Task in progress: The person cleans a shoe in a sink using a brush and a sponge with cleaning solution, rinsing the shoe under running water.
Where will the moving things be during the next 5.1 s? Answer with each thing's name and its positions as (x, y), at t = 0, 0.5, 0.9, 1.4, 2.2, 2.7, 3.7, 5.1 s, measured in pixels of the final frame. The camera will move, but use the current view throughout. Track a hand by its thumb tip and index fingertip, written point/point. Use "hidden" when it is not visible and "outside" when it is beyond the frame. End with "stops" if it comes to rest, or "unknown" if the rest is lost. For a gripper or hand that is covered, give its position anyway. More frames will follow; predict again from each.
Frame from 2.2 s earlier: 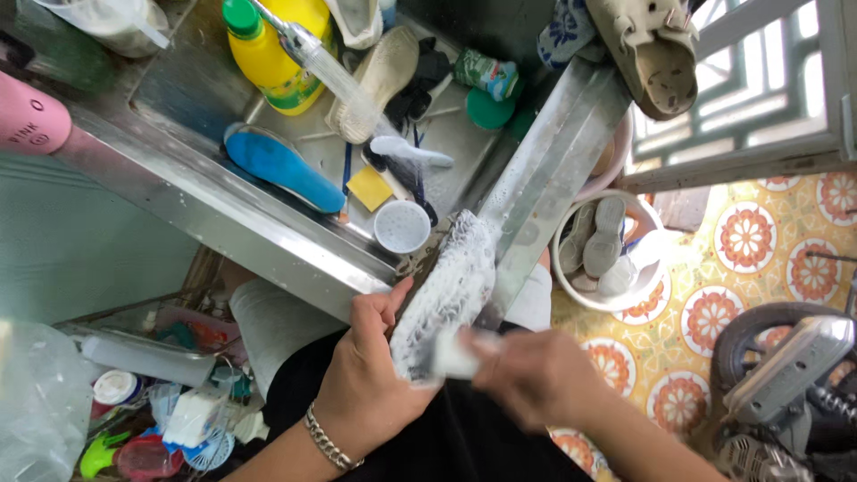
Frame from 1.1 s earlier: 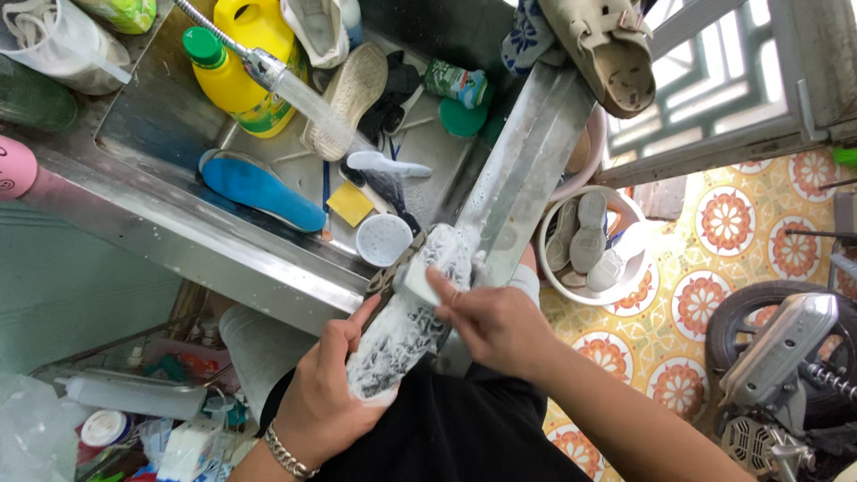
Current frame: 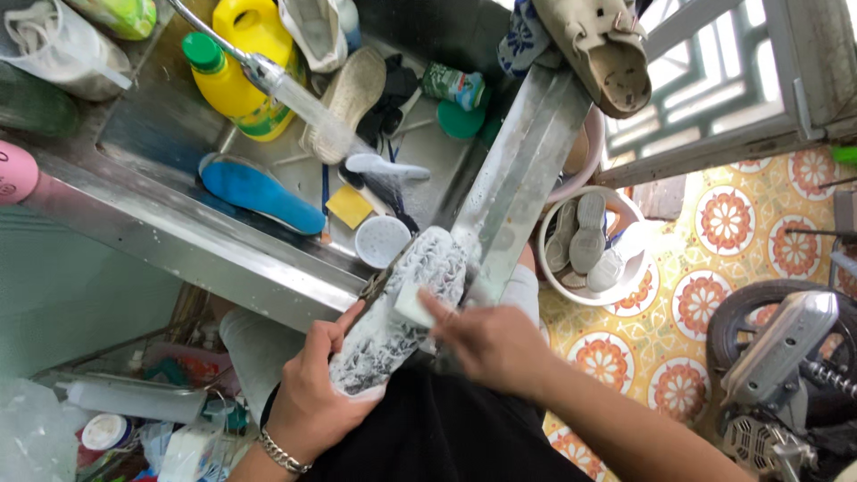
taupe suede clog with dark sole: (398, 312) (395, 311) (394, 308) (326, 207) (354, 111) (364, 112) (323, 215) (362, 312)
white long-handled scrub brush: (420, 307) (440, 310) (470, 255) (450, 217) (420, 224) (417, 221) (419, 235) (459, 254)
left hand: (386, 374)/(335, 346) (387, 371)/(337, 338) (393, 376)/(338, 304) (326, 252)/(323, 229) (288, 112)/(323, 128) (306, 111)/(334, 125) (305, 274)/(298, 230) (316, 330)/(347, 323)
right hand: (455, 317)/(435, 296) (477, 329)/(452, 301) (479, 296)/(463, 263) (461, 248)/(467, 207) (438, 251)/(439, 212) (437, 249)/(438, 211) (440, 253)/(443, 217) (426, 300)/(425, 268)

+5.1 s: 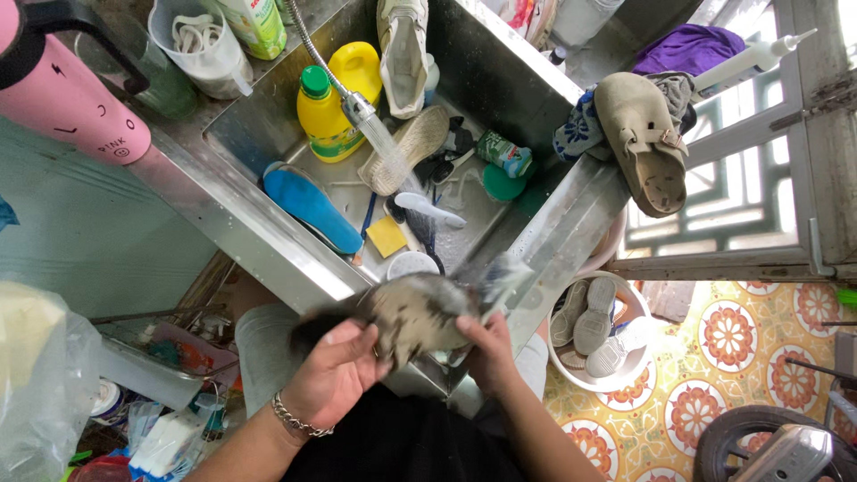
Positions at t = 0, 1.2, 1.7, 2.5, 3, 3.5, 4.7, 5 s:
taupe suede clog with dark sole: (402, 319) (333, 249) (337, 252) (334, 256) (331, 257) (334, 258) (336, 251) (339, 253)
white long-handled scrub brush: (498, 288) (392, 187) (391, 201) (388, 236) stops
yellow and green sponge: (386, 236) (386, 236) (387, 211) (389, 157) (391, 164) (385, 154) (406, 265) (410, 274)
left hand: (370, 323)/(394, 323) (274, 269)/(323, 244) (278, 267)/(329, 246) (271, 266)/(326, 244) (268, 265)/(323, 245) (270, 263)/(326, 246) (313, 263)/(334, 239) (316, 255)/(341, 242)
right hand: (457, 322)/(457, 295) (395, 197)/(400, 189) (390, 244)/(387, 225) (425, 125)/(384, 138) (417, 131)/(391, 146) (417, 128)/(375, 133) (421, 273)/(418, 263) (420, 283)/(418, 280)

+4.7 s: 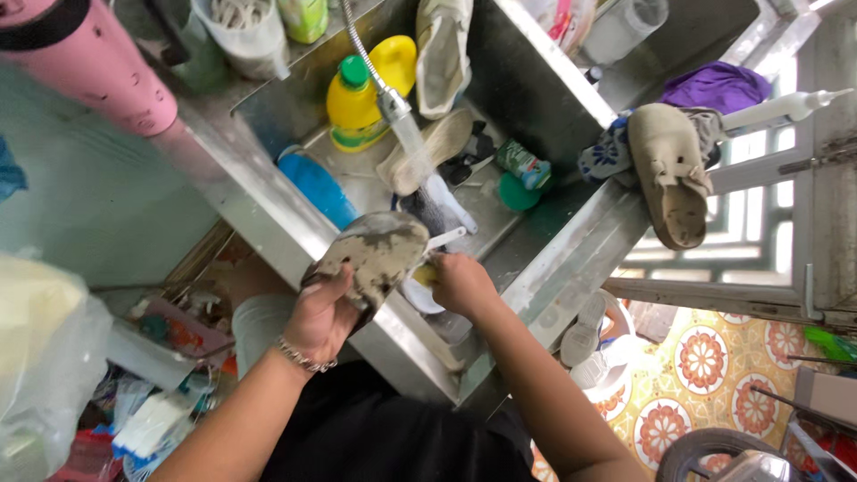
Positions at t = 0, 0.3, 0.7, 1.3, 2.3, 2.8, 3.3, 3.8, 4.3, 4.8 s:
taupe suede clog with dark sole: (370, 257) (371, 260) (388, 271) (403, 326) (409, 324) (406, 318) (401, 317) (410, 316) (401, 319) (393, 318)
yellow and green sponge: (426, 274) (429, 283) (432, 295) (470, 305) (472, 299) (464, 289) (410, 311) (449, 289) (406, 327) (390, 334)
left hand: (347, 268)/(367, 244) (349, 260)/(373, 247) (364, 265)/(390, 260) (458, 364)/(442, 345) (459, 372)/(440, 350) (453, 373)/(434, 357) (468, 356)/(466, 338) (459, 364)/(443, 341) (460, 363)/(463, 332) (460, 366)/(451, 334)
right hand: (437, 283)/(434, 272) (426, 290)/(423, 287) (420, 294)/(414, 281) (465, 315)/(464, 293) (470, 312)/(462, 300) (472, 295)/(462, 284) (433, 331)/(421, 316) (457, 308)/(441, 289) (435, 327)/(416, 316) (419, 346)/(400, 331)

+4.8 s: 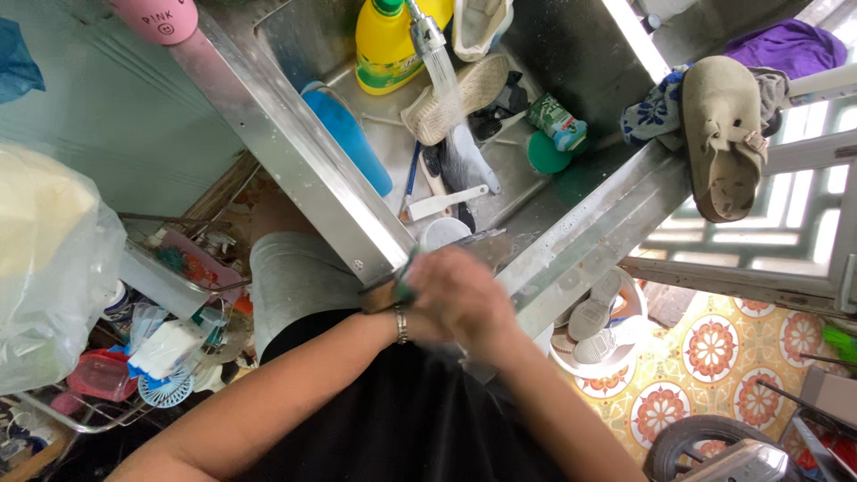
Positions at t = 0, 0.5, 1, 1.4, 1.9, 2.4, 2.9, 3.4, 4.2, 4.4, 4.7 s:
taupe suede clog with dark sole: (408, 278) (430, 271) (427, 270) (445, 280) (447, 282) (456, 269) (461, 274) (466, 269) (471, 267) (467, 271) (474, 273)
yellow and green sponge: (408, 284) (492, 240) (449, 269) (502, 254) (473, 262) (459, 276) (496, 262) (458, 285) (454, 289) (505, 263) (520, 252)
left hand: (474, 332)/(467, 300) (467, 336)/(443, 311) (442, 329)/(485, 275) (426, 328)/(474, 284) (429, 285)/(460, 270) (427, 249)/(463, 256) (429, 249)/(470, 250) (423, 247)/(473, 253) (431, 237)/(486, 247) (428, 248)/(476, 249) (430, 249)/(480, 248)
right hand: (438, 300)/(420, 281) (491, 256)/(485, 243) (477, 277)/(469, 271) (498, 266)/(494, 256) (481, 277)/(479, 257) (471, 291)/(470, 274) (484, 283)/(484, 275) (478, 294)/(472, 278) (464, 312)/(465, 312) (497, 286)/(492, 279) (518, 269)/(516, 247)

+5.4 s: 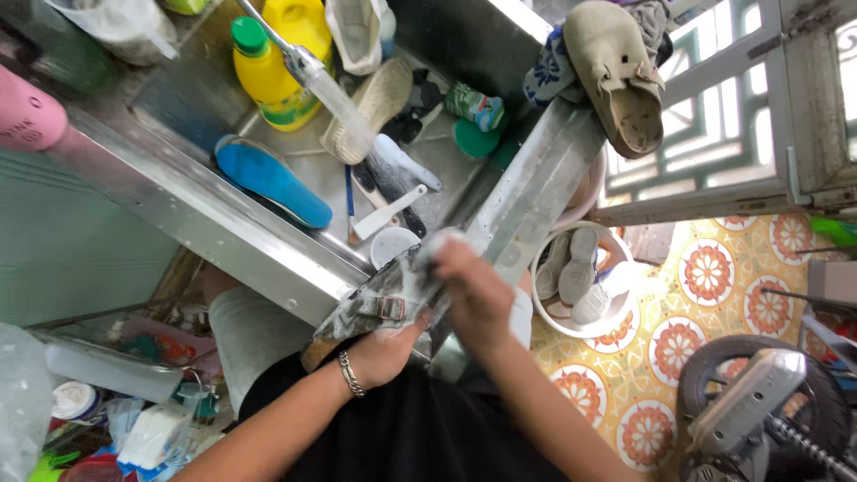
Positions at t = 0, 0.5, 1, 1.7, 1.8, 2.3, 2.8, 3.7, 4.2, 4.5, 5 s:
taupe suede clog with dark sole: (386, 300) (399, 305) (386, 319) (396, 318) (395, 319) (389, 325) (389, 328) (395, 297) (401, 303) (398, 300) (362, 308)
yellow and green sponge: (437, 254) (479, 258) (445, 263) (470, 259) (457, 264) (441, 266) (414, 277) (465, 256) (456, 268) (461, 262) (444, 289)
left hand: (426, 314)/(434, 286) (413, 342)/(434, 317) (416, 337)/(439, 314) (424, 344)/(445, 322) (428, 343)/(434, 319) (441, 338)/(451, 325) (438, 345)/(444, 335) (423, 326)/(435, 313) (382, 291)/(414, 283) (399, 290)/(415, 288) (370, 359)/(361, 337)
right hand: (439, 275)/(441, 270) (474, 258)/(472, 249) (468, 279)/(467, 278) (465, 270)/(467, 265) (450, 286)/(451, 274) (453, 281)/(445, 275) (420, 302)/(416, 294) (464, 270)/(464, 268) (457, 283)/(455, 269) (468, 280)/(465, 270) (436, 290)/(439, 268)

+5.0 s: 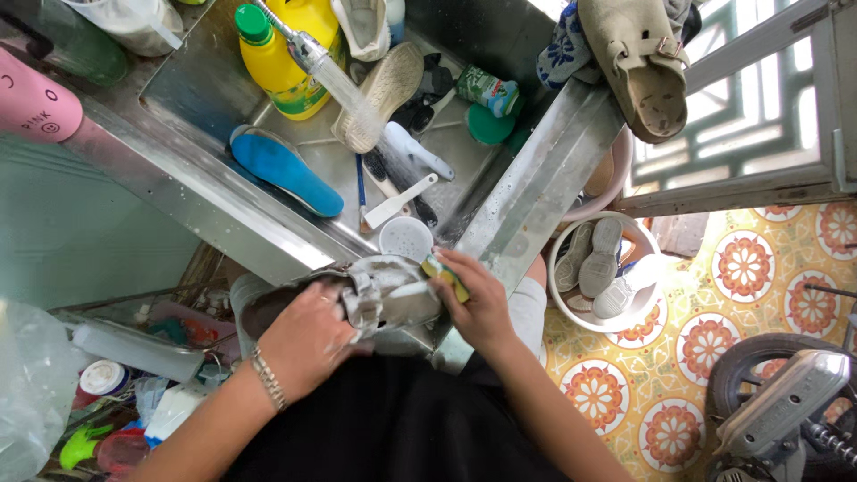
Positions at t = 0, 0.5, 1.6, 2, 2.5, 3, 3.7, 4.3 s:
taupe suede clog with dark sole: (362, 297) (397, 279) (418, 284) (418, 274) (421, 283) (432, 285) (434, 267) (400, 337)
yellow and green sponge: (445, 277) (421, 275) (470, 237) (420, 281) (469, 233) (478, 249) (506, 251) (454, 286)
left hand: (370, 347)/(361, 325) (407, 296)/(416, 277) (424, 328)/(410, 274) (418, 327)/(412, 282) (417, 331)/(406, 283) (418, 332)/(415, 291) (436, 352)/(445, 318) (438, 375)/(420, 266)
right hand: (436, 278)/(439, 256) (438, 295)/(434, 287) (458, 267)/(461, 262) (438, 292)/(434, 284) (464, 255)/(459, 256) (479, 254)/(479, 242) (463, 277)/(491, 214) (457, 347)/(429, 262)

